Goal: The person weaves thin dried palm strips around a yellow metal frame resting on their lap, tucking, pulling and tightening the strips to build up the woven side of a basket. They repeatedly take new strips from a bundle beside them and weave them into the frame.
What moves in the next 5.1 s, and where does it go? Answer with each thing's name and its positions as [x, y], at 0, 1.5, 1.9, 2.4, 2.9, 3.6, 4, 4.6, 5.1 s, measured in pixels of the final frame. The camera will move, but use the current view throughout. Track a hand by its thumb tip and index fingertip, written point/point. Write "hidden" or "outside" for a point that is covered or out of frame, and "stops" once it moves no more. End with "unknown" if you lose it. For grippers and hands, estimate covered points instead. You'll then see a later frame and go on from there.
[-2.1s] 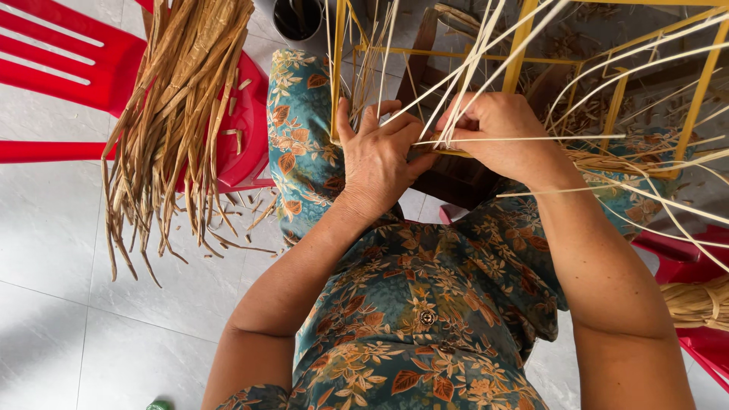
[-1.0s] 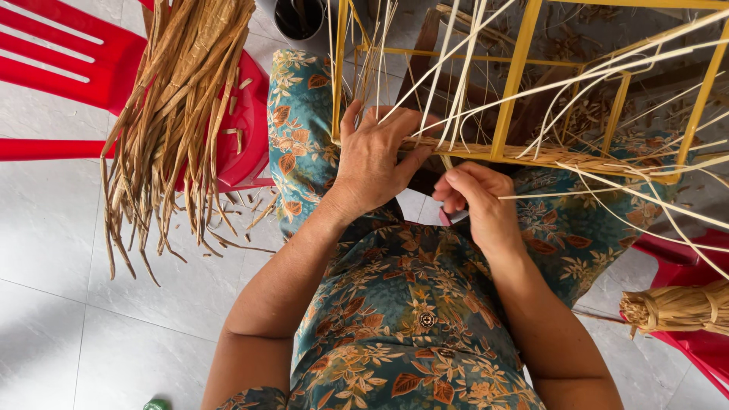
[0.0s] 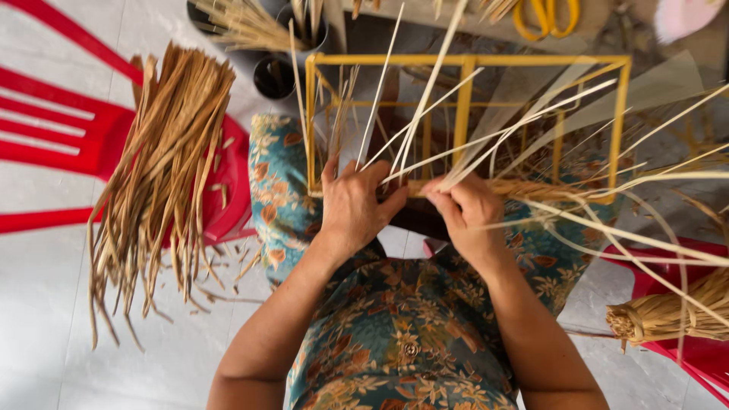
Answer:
long tan dried palm strip: hidden hidden hidden hidden outside outside outside [429, 241] [573, 296]
left hand: [404, 191]/[391, 187] [398, 245]/[393, 228] [406, 196]/[397, 170] [402, 195]/[398, 168] [403, 194]/[401, 171] [403, 197]/[406, 180] [399, 203]/[398, 185] [464, 288]/[475, 280] [416, 239]/[420, 223]
right hand: [428, 190]/[429, 188] [433, 162]/[426, 156] [483, 29]/[477, 13] [409, 16]/[410, 1] [418, 25]/[428, 38] [508, 50]/[528, 67] [680, 25]/[682, 21] [482, 298]/[479, 275] [580, 258]/[569, 246]

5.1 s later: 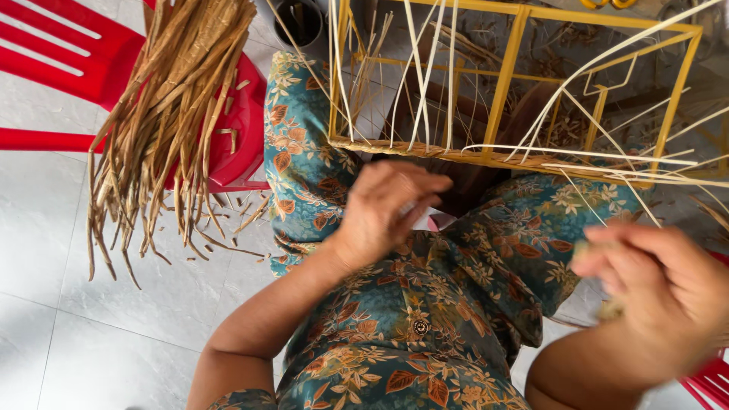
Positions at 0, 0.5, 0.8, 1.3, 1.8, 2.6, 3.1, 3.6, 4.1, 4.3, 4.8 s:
long tan dried palm strip: [595, 273] [492, 186] [492, 184] [488, 176] [494, 181] [499, 194] [474, 186] [438, 56] [420, 53] [462, 50] [460, 65]
left hand: [434, 201]/[442, 183] [423, 163]/[428, 149] [421, 163]/[429, 155] [409, 164]/[425, 152] [430, 159]/[425, 150] [429, 155]/[421, 149] [432, 160]/[428, 146] [433, 149]/[422, 149] stops
right hand: [609, 236]/[600, 222] [502, 188]/[503, 179] [499, 188]/[502, 180] [490, 176]/[494, 169] [475, 186]/[479, 175] [468, 184]/[480, 178] [470, 131]/[455, 107] [474, 130]/[464, 108] [455, 118]/[429, 106] [458, 40]/[451, 44] [470, 53]/[462, 66]

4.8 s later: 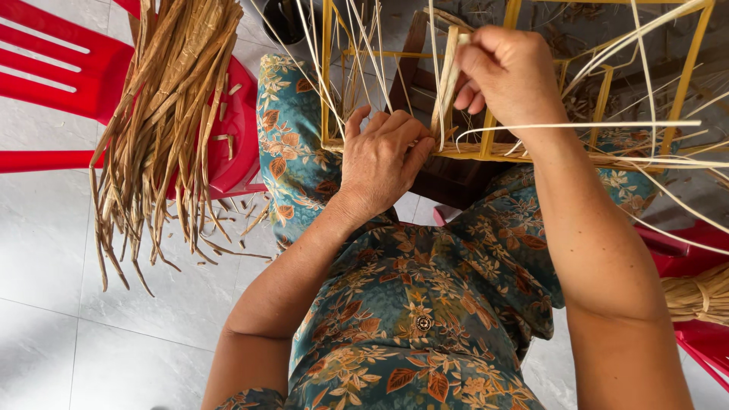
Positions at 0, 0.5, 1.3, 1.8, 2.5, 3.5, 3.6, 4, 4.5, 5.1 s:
long tan dried palm strip: [453, 55] [460, 60] [456, 64] [446, 75] [445, 100] [489, 237] [494, 247] [457, 261] [396, 163] [474, 48]
left hand: [430, 142]/[424, 141] [424, 158]/[423, 148] [422, 158]/[417, 140] [422, 158]/[416, 139] [433, 148]/[425, 147] [427, 153]/[424, 147] [422, 165]/[426, 152] [424, 163]/[433, 148] [434, 142]/[429, 133] [431, 157]/[432, 152]
right hand: [463, 41]/[455, 56] [450, 79]/[446, 82] [438, 105]/[437, 100] [438, 97]/[438, 92] [452, 182]/[452, 173] [463, 189]/[451, 206] [469, 200]/[459, 223] [436, 214]/[422, 231] [468, 139]/[447, 128] [472, 28]/[463, 22]

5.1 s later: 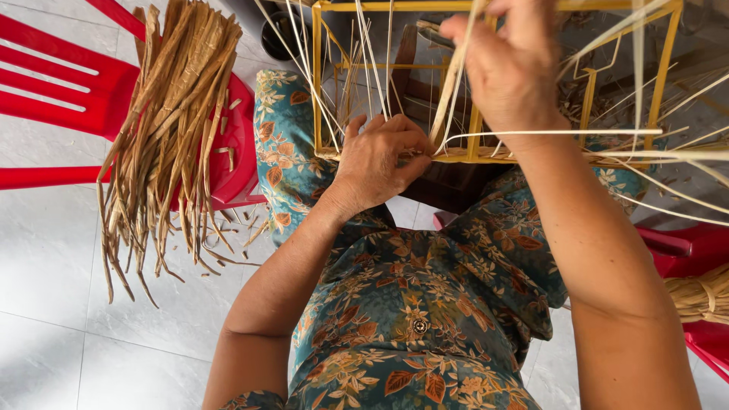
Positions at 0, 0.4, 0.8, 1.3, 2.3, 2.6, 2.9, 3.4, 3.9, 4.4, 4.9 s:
long tan dried palm strip: [458, 57] [451, 100] [458, 97] [469, 91] [441, 112] [430, 109] [436, 131] [438, 246] [478, 246] [439, 230] [447, 56]
left hand: [423, 163]/[424, 158] [427, 166]/[426, 154] [438, 157]/[422, 162] [430, 172]/[426, 155] [421, 169]/[418, 150] [424, 156]/[418, 152] [425, 153]/[418, 151] [427, 153]/[418, 153] [432, 168]/[430, 157] [430, 162]/[429, 149] [440, 132]/[423, 135]
right hand: [455, 39]/[445, 33] [446, 92]/[441, 97] [462, 97]/[457, 95] [461, 101]/[455, 101] [440, 131]/[440, 125] [465, 134]/[469, 115] [432, 176]/[429, 177] [493, 240]/[476, 230] [462, 209]/[452, 217] [461, 173]/[439, 181] [460, 151]/[441, 153]

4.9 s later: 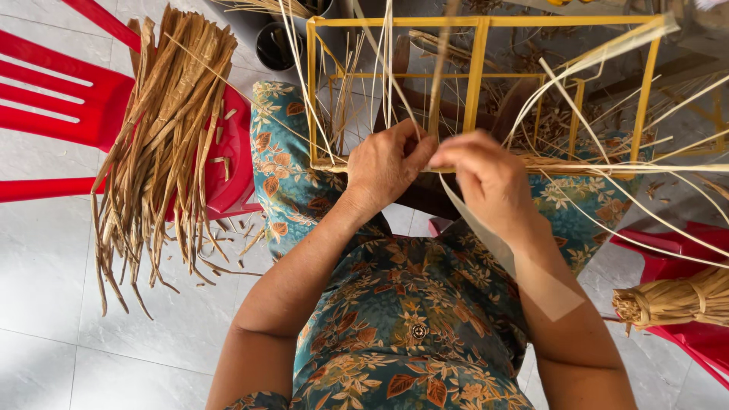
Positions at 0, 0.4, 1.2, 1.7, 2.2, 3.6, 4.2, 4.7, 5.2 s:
long tan dried palm strip: [440, 68] [439, 74] [445, 102] [446, 107] [441, 112] [447, 131] [403, 238] [482, 246] [459, 86]
left hand: [434, 141]/[418, 144] [431, 153]/[423, 145] [425, 177]/[422, 153] [425, 176]/[419, 155] [424, 177]/[419, 154] [433, 165]/[415, 166] [436, 165]/[413, 164] [426, 189]/[438, 167] [441, 155]/[434, 158]
right hand: [454, 160]/[436, 162] [427, 74]/[416, 74] [455, 81]/[446, 96] [448, 118]/[442, 122] [446, 122]/[440, 117] [425, 182]/[421, 179] [431, 199]/[419, 208] [472, 218]/[461, 245] [479, 154]/[468, 144]

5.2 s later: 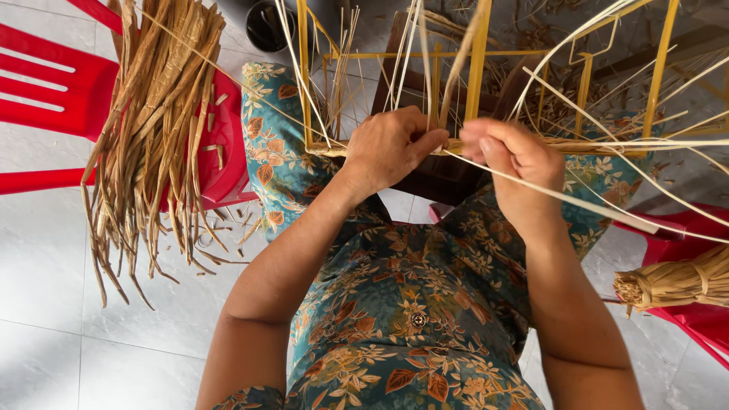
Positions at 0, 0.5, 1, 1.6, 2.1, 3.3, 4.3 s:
long tan dried palm strip: [460, 63] [474, 76] [479, 88] [449, 99] [469, 96] [449, 119] [436, 209]
left hand: [442, 138]/[434, 141] [431, 150]/[436, 149] [444, 160]/[430, 149] [435, 158]/[427, 139] [440, 161]/[432, 141] [438, 146]/[426, 148] [448, 146]/[429, 147]
right hand: [482, 137]/[470, 125] [487, 54]/[481, 44] [481, 66]/[473, 65] [454, 91]/[446, 99] [470, 101]/[461, 103] [446, 184]/[438, 199] [443, 177]/[435, 165]

